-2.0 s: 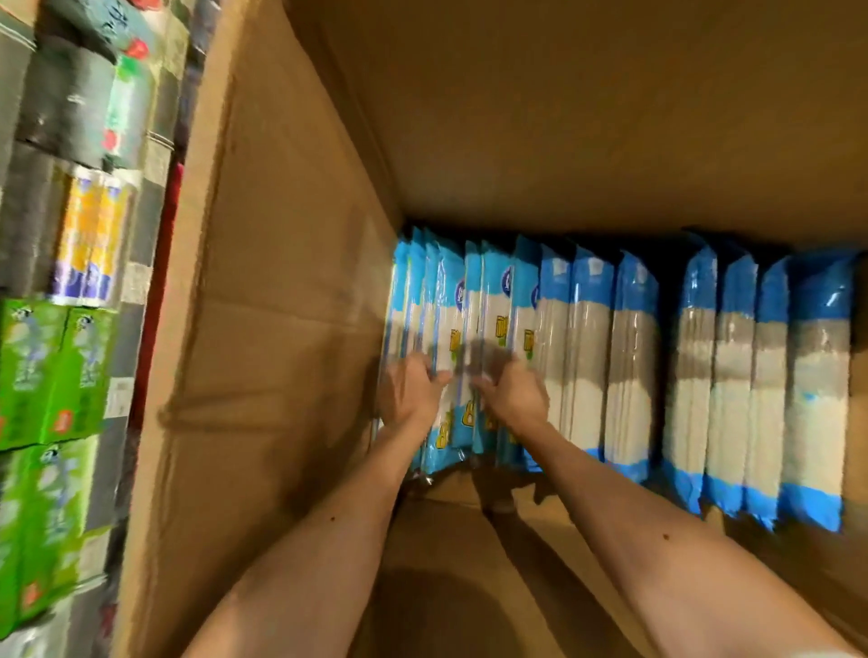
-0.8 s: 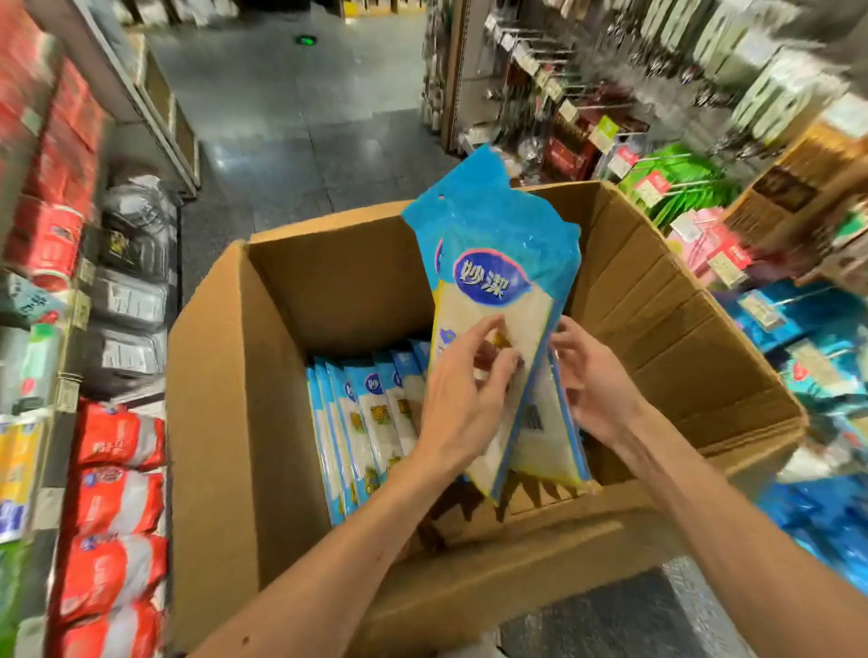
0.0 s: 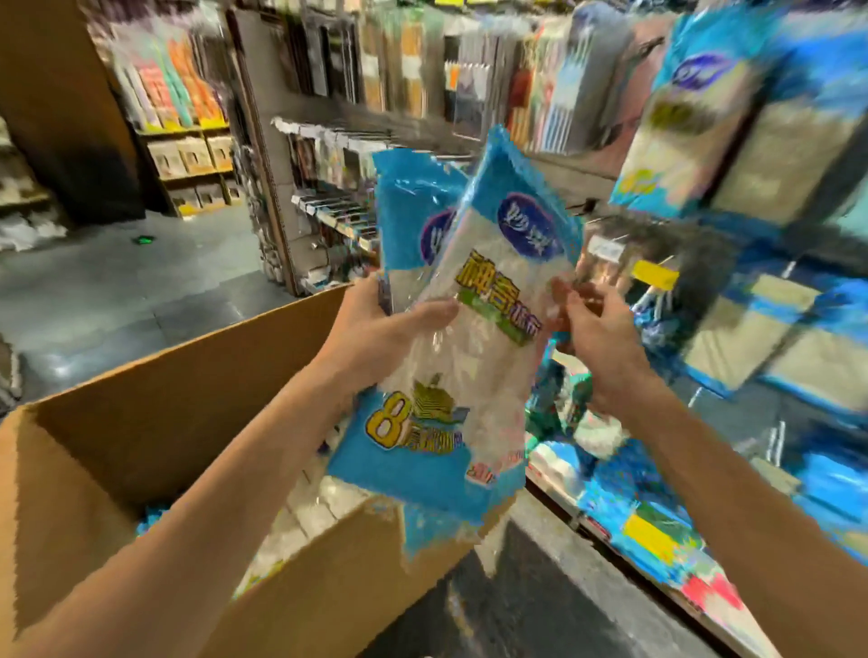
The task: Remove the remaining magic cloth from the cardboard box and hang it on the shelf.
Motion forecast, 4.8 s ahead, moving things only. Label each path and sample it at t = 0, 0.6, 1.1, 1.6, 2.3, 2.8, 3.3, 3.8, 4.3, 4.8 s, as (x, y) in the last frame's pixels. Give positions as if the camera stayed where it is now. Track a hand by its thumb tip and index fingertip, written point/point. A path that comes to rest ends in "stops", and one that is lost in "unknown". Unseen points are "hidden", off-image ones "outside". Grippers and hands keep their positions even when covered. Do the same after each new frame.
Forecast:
turquoise magic cloth pack: (407, 298) (601, 201) (625, 157) (626, 136) (625, 122) (639, 91) (622, 85) (624, 82) (623, 89) (685, 113)
turquoise magic cloth pack: (475, 339) (656, 234) (683, 162) (725, 146) (734, 133) (717, 118) (701, 100) (700, 123) (699, 100) hidden
left hand: (450, 315)/(448, 294) (632, 209)/(616, 190) (647, 79)/(649, 95) (661, 34)/(660, 40) (697, 25)/(698, 32) outside outside outside outside (689, 5)/outside
right hand: (556, 277)/(562, 286) (733, 147)/(708, 149) (735, 88)/(723, 89) (777, 49)/(782, 56) (751, 53)/(754, 56) (737, 28)/(746, 18) outside (733, 17)/(742, 15) (745, 15)/(753, 25) (725, 11)/(720, 14)

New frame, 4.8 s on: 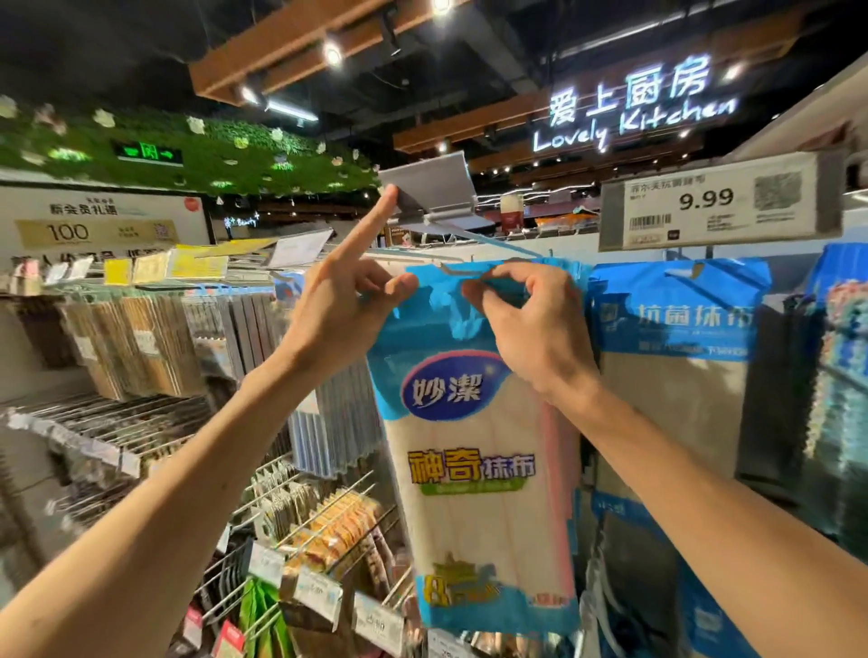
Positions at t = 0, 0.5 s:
right hand: (469, 278)/(465, 282) (480, 256)/(492, 256)

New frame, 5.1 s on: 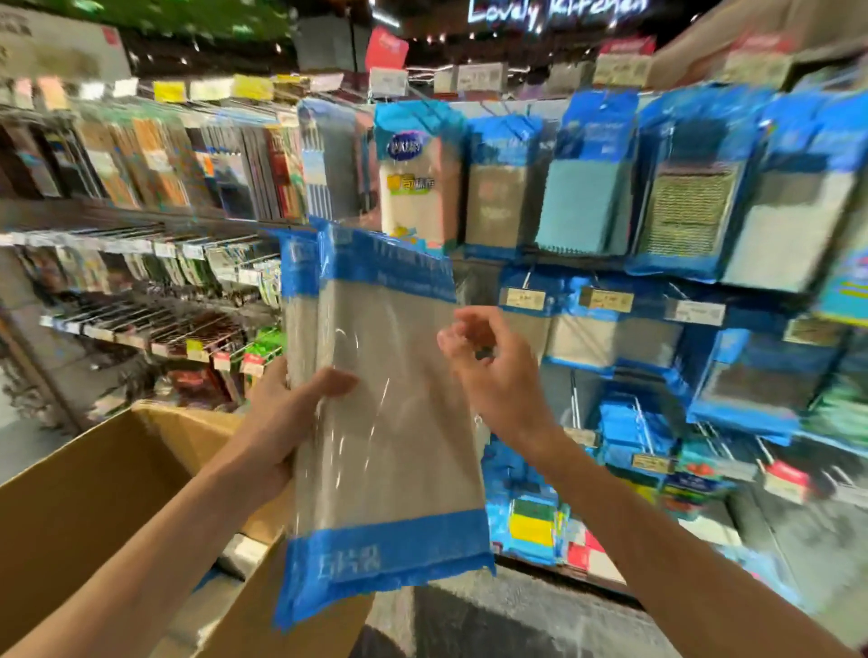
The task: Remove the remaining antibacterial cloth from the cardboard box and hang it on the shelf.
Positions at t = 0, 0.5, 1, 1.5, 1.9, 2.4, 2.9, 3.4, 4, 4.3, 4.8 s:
blue antibacterial cloth pack: (301, 421) (422, 365) (457, 365) (491, 374) (497, 352) (502, 337) (501, 338) (504, 337) (520, 296) (520, 296) hidden
blue antibacterial cloth pack: (393, 421) (484, 375) (508, 396) (563, 384) (567, 377) (560, 371) (557, 371) (550, 370) (529, 360) (527, 355) (524, 347)
grey 9.99 price tag holder: (523, 298) (523, 298) (523, 298) (523, 298) (523, 298) (524, 281) stops
left hand: (359, 385)/(341, 353) (451, 385)/(450, 365) (479, 323)/(472, 345) (498, 332)/(501, 338) (504, 315)/(511, 310) (502, 291)/(509, 272) (494, 297)/(506, 270) (504, 298)/(509, 269) (514, 310)/(513, 269) (511, 303)/(510, 268) (508, 290)/(509, 269)
right hand: (440, 330)/(451, 317) (500, 300)/(493, 312) (526, 358)/(528, 353) (569, 352)/(578, 347) (579, 340)/(588, 340) (577, 348)/(576, 339) (570, 350)/(571, 341) (563, 343)/(566, 338) (536, 339)/(537, 336) (537, 328)/(538, 330) (541, 302)/(544, 316)

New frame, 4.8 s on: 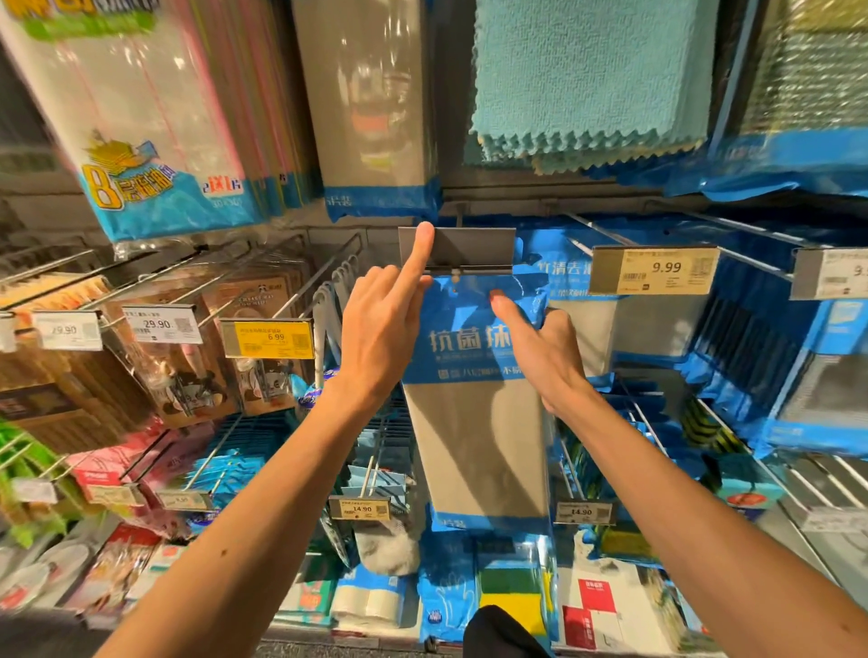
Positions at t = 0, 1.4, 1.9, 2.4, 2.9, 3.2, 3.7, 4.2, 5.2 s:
blue antibacterial cloth pack: (477, 404) (459, 354) (451, 360) stops
grey 9.99 price tag holder: (457, 247) (462, 292) stops
left hand: (420, 276)/(413, 224) (428, 318)/(408, 325) outside unknown
right hand: (498, 293)/(508, 323) (475, 332)/(517, 309) outside unknown

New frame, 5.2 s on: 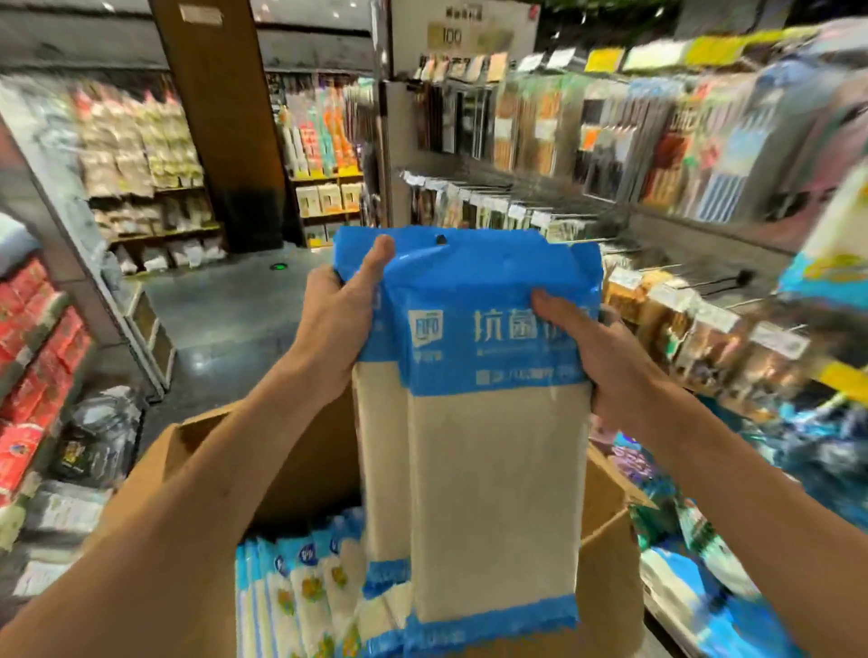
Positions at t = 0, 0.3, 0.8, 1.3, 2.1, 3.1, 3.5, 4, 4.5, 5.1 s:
blue antibacterial cloth pack: (384, 414) (504, 367) (751, 318) outside outside outside outside outside outside outside
blue antibacterial cloth pack: (498, 441) (686, 416) outside outside outside outside hidden hidden hidden hidden
left hand: (396, 240)/(397, 265) (518, 230)/(517, 258) (818, 202)/(774, 237) outside outside outside outside outside outside outside
right hand: (533, 306)/(517, 309) (744, 297)/(733, 297) outside outside outside outside outside outside outside outside

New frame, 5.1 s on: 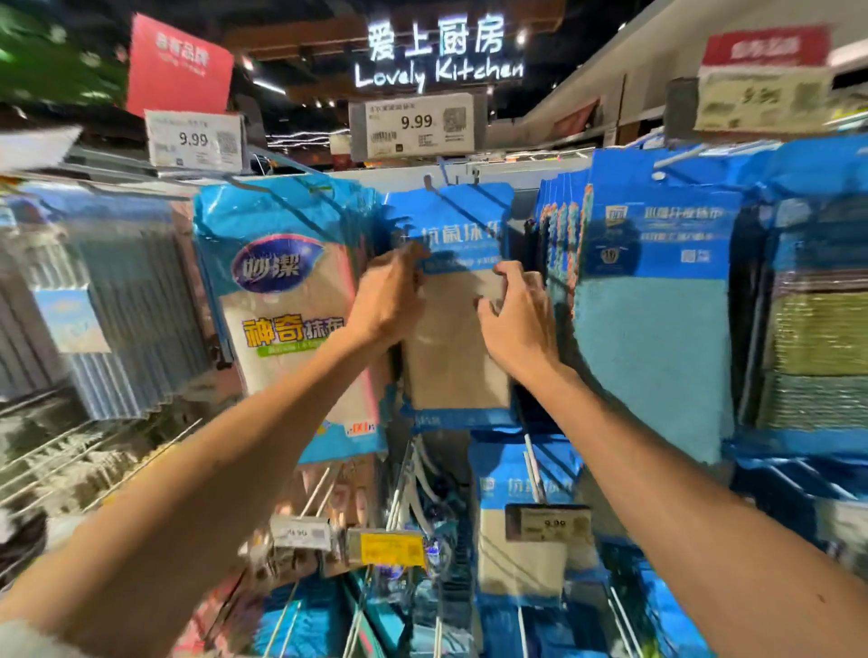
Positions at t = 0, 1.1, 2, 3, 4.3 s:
blue antibacterial cloth pack: (454, 312) hidden hidden hidden (531, 232)

